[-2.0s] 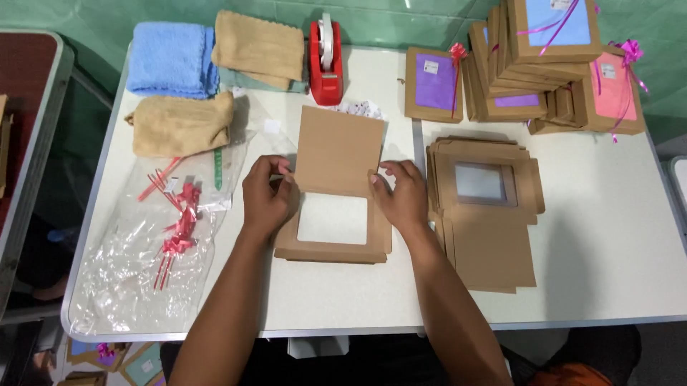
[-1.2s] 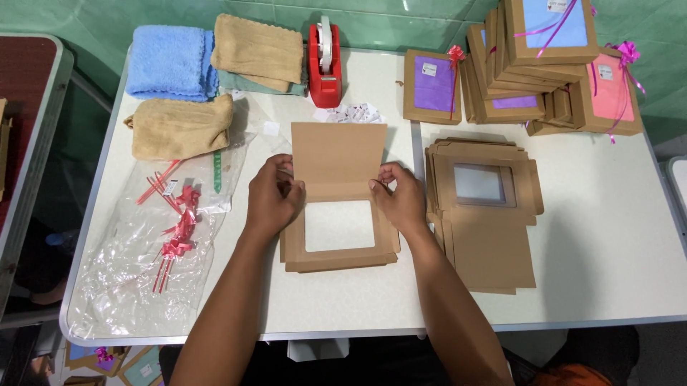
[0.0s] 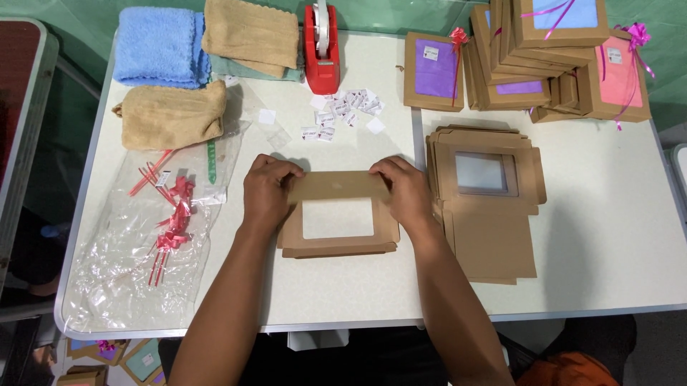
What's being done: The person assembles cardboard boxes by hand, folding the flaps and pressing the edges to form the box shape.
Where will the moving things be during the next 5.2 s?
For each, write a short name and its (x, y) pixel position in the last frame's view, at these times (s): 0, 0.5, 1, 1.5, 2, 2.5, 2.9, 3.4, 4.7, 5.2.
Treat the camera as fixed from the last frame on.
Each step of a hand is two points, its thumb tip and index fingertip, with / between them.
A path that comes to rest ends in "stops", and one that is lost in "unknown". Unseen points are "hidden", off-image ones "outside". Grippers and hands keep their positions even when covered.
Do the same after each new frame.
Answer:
left hand: (293, 175)/(300, 177) (291, 181)/(309, 182) (311, 190)/(315, 178) (310, 189)/(317, 180) (310, 189)/(316, 177) (308, 185)/(310, 171) stops
right hand: (384, 193)/(372, 172) (388, 178)/(368, 176) (365, 187)/(364, 179) (335, 197)/(323, 182) (366, 194)/(356, 172) (372, 187)/(366, 167) (343, 214)/(335, 199) (345, 217)/(341, 212) (340, 217)/(339, 195) (337, 213)/(340, 193)

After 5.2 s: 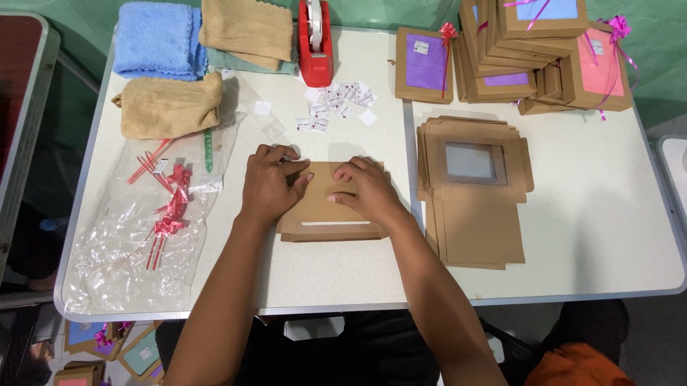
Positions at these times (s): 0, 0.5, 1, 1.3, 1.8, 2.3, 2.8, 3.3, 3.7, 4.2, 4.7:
left hand: (307, 176)/(308, 164) (309, 176)/(311, 164) (306, 173)/(308, 165) (306, 172)/(305, 164) (286, 172)/(304, 159) (286, 173)/(306, 164) (296, 171)/(295, 175) (301, 182)/(298, 159) (300, 180)/(308, 160) (297, 174)/(309, 174) (287, 185)/(313, 181)
right hand: (334, 200)/(337, 181) (322, 193)/(322, 166) (367, 178)/(362, 172) (378, 173)/(374, 170) (384, 182)/(373, 164) (381, 181)/(370, 167) (375, 175)/(374, 168) (378, 164)/(382, 167) (378, 178)/(368, 167) (383, 176)/(368, 173) (379, 185)/(368, 185)

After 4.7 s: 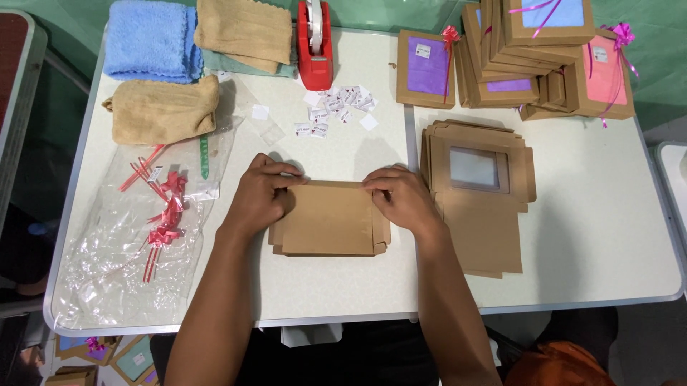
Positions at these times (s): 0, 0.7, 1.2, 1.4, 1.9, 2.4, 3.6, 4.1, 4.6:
brown cardboard box blank with window: (330, 218) (331, 218) (329, 216) (329, 214) (330, 208) (329, 207) (327, 212) (331, 200) (331, 197)
left hand: (282, 189)/(308, 185) (313, 192)/(318, 189) (310, 189)/(315, 186) (310, 187)/(313, 185) (304, 189)/(312, 182) (300, 190)/(307, 181) (279, 183)/(291, 172) (289, 187)/(289, 168) (290, 184)/(282, 161)
right hand: (376, 188)/(364, 188) (321, 184)/(321, 178) (342, 196)/(338, 183) (354, 196)/(352, 182) (362, 192)/(359, 174) (363, 189)/(360, 171) (374, 194)/(358, 179) (374, 188)/(387, 162) (372, 194)/(386, 165)

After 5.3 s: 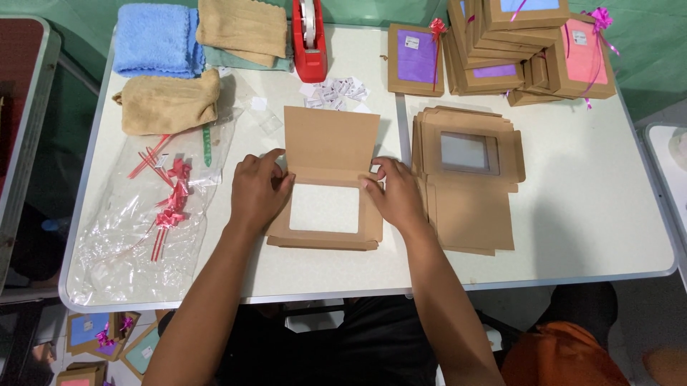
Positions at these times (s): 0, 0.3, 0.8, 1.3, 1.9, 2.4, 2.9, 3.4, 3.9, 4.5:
left hand: (289, 177)/(281, 154) (287, 176)/(280, 154) (292, 174)/(281, 155) (287, 172)/(282, 159) (290, 177)/(285, 179) (293, 180)/(282, 184) stops
right hand: (366, 182)/(374, 162) (378, 182)/(378, 159) (362, 185)/(373, 161) (368, 179)/(369, 161) (365, 180)/(372, 177) (365, 177)/(371, 177) (362, 177)/(371, 187) (363, 174)/(372, 186) (364, 172)/(375, 191) (358, 175)/(377, 192)

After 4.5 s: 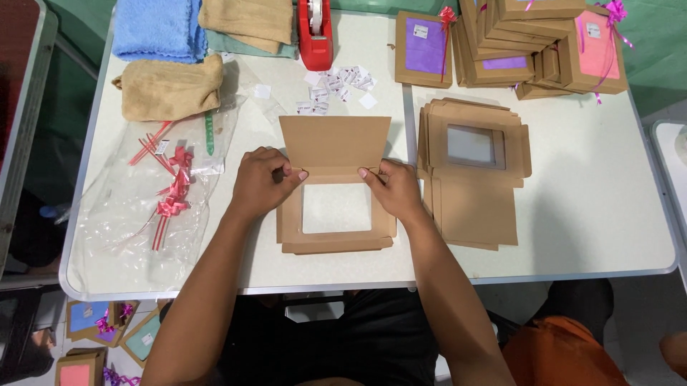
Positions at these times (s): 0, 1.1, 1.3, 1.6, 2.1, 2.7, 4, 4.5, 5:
brown cardboard box blank with window: (336, 186) (333, 188) (334, 189) (334, 190) (339, 170) (352, 171) (349, 195) (352, 190) (350, 187)
left hand: (304, 175)/(288, 178) (301, 175)/(286, 182) (302, 177)/(285, 184) (307, 180)/(287, 183) (288, 158)/(293, 156) (274, 163)/(287, 149) (276, 172)/(292, 153) (291, 137)/(302, 116) (291, 133)/(299, 122)
right hand: (363, 168)/(383, 186) (363, 173)/(382, 190) (365, 173)/(381, 190) (356, 178)/(376, 184) (381, 162)/(381, 168) (398, 158)/(438, 141) (341, 197)/(338, 192) (350, 155)/(352, 129) (358, 143)/(355, 127)

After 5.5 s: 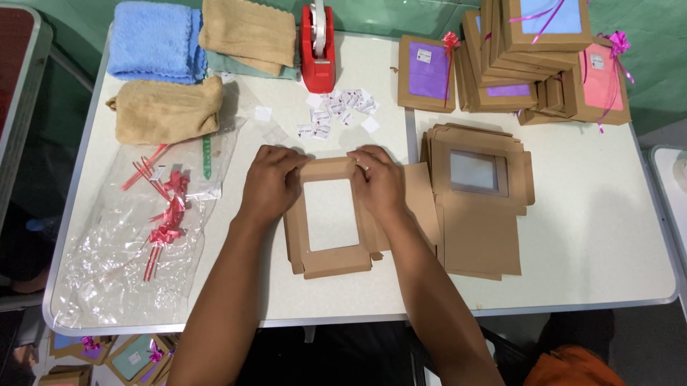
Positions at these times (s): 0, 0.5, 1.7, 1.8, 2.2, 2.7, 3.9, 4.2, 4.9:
left hand: (294, 169)/(309, 158) (289, 170)/(305, 158) (319, 187)/(321, 169) stops
right hand: (361, 168)/(349, 154) (352, 171)/(341, 156) (336, 182)/(334, 170) (333, 181)/(333, 171) (334, 176)/(335, 165) (356, 167)/(352, 153) (357, 170)/(347, 167) (361, 168)/(352, 165) (356, 171)/(345, 167)

